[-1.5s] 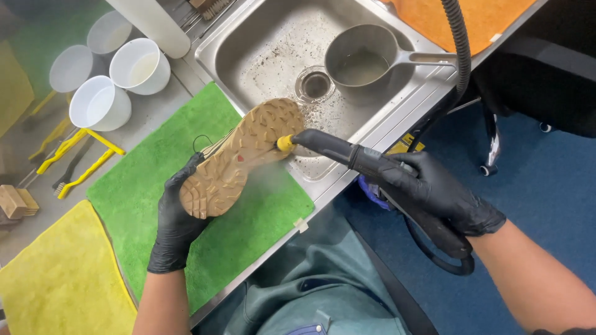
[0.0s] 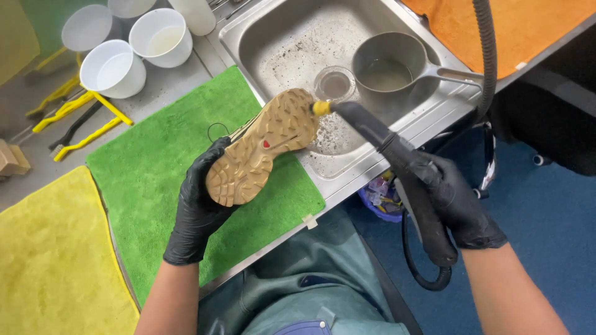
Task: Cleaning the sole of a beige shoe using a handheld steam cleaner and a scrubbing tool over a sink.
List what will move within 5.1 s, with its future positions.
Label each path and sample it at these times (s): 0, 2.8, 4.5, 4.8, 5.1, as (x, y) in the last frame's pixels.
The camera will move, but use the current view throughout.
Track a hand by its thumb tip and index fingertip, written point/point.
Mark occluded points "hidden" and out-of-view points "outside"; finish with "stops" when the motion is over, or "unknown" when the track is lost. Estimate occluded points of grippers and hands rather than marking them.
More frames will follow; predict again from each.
black steam cleaner gun with yellow nozzle: (399, 163) (379, 122) stops
thin metal pick tool: hidden (298, 114) (378, 18) outside (246, 5)
right hand: (407, 164)/(396, 165) (294, 122)/(291, 104) (375, 18)/(374, 23) outside outside

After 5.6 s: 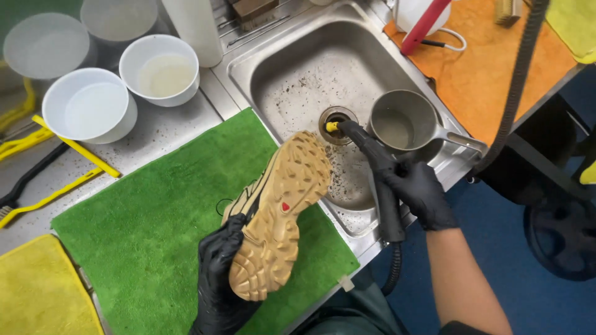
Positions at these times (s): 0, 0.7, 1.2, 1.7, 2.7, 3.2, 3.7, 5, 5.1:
beige trail shoe: (277, 212) (320, 152) (319, 153) (317, 157) (350, 141) (344, 133) (349, 136) (338, 132) (335, 130)
black steam cleaner gun with yellow nozzle: (380, 167) (420, 196) (421, 190) (431, 168) (427, 182) (426, 189) (420, 181) (431, 177) (430, 185)
left hand: (257, 256)/(247, 225) (299, 195)/(301, 148) (305, 193)/(295, 140) (289, 194)/(270, 131) (362, 131)/(328, 91) (350, 112)/(318, 83) (360, 111)/(314, 52) (340, 103)/(307, 73) (336, 101)/(303, 69)
right hand: (383, 172)/(386, 173) (457, 239)/(446, 205) (457, 227)/(448, 202) (462, 196)/(455, 175) (489, 243)/(484, 202) (480, 247)/(471, 216) (471, 234)/(465, 215) (486, 229)/(477, 213) (483, 231)/(473, 226)

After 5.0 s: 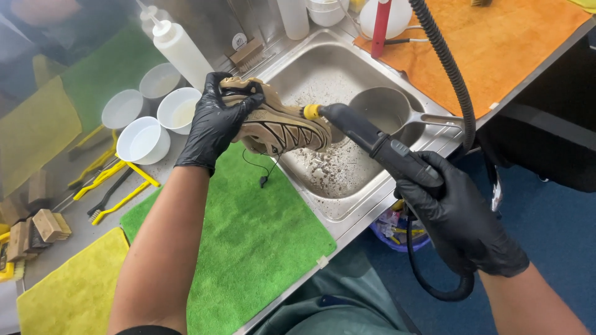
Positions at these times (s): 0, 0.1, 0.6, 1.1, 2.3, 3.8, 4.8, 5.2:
beige trail shoe: (272, 121) (271, 120) (266, 117) (264, 119) (260, 119) (295, 104) (294, 104) (292, 111)
black steam cleaner gun with yellow nozzle: (391, 154) (392, 161) (398, 163) (403, 163) (410, 157) (448, 167) (414, 153) (410, 130)
left hand: (260, 97)/(237, 83) (257, 97)/(235, 80) (247, 89)/(226, 81) (239, 91)/(223, 79) (235, 100)/(214, 83) (284, 153)/(297, 154) (283, 162)/(294, 159) (281, 166)/(294, 165)
right hand: (401, 181)/(400, 170) (400, 184)/(398, 182) (404, 185)/(403, 182) (410, 185)/(408, 177) (418, 178)/(418, 164) (470, 197)/(458, 186) (429, 176)/(417, 164) (415, 144)/(407, 133)

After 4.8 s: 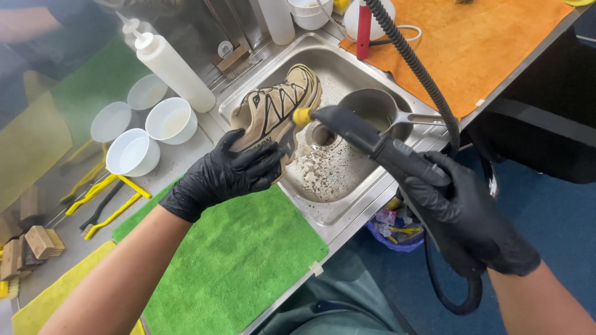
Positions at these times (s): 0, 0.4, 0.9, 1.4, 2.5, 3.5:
beige trail shoe: (276, 112) (274, 118) (268, 119) (248, 126) (219, 143) (235, 165)
black steam cleaner gun with yellow nozzle: (396, 156) (390, 133) (399, 110) (398, 135) (404, 85) (375, 108)
left hand: (268, 170)/(279, 166) (266, 173)/(279, 173) (260, 177)/(277, 172) (243, 175)/(248, 164) (227, 170)/(206, 130) (249, 190)/(249, 174)
right hand: (409, 179)/(400, 167) (394, 148)/(387, 136) (396, 119)/(403, 127) (408, 149)/(411, 147) (398, 88)/(395, 69) (411, 174)/(413, 153)

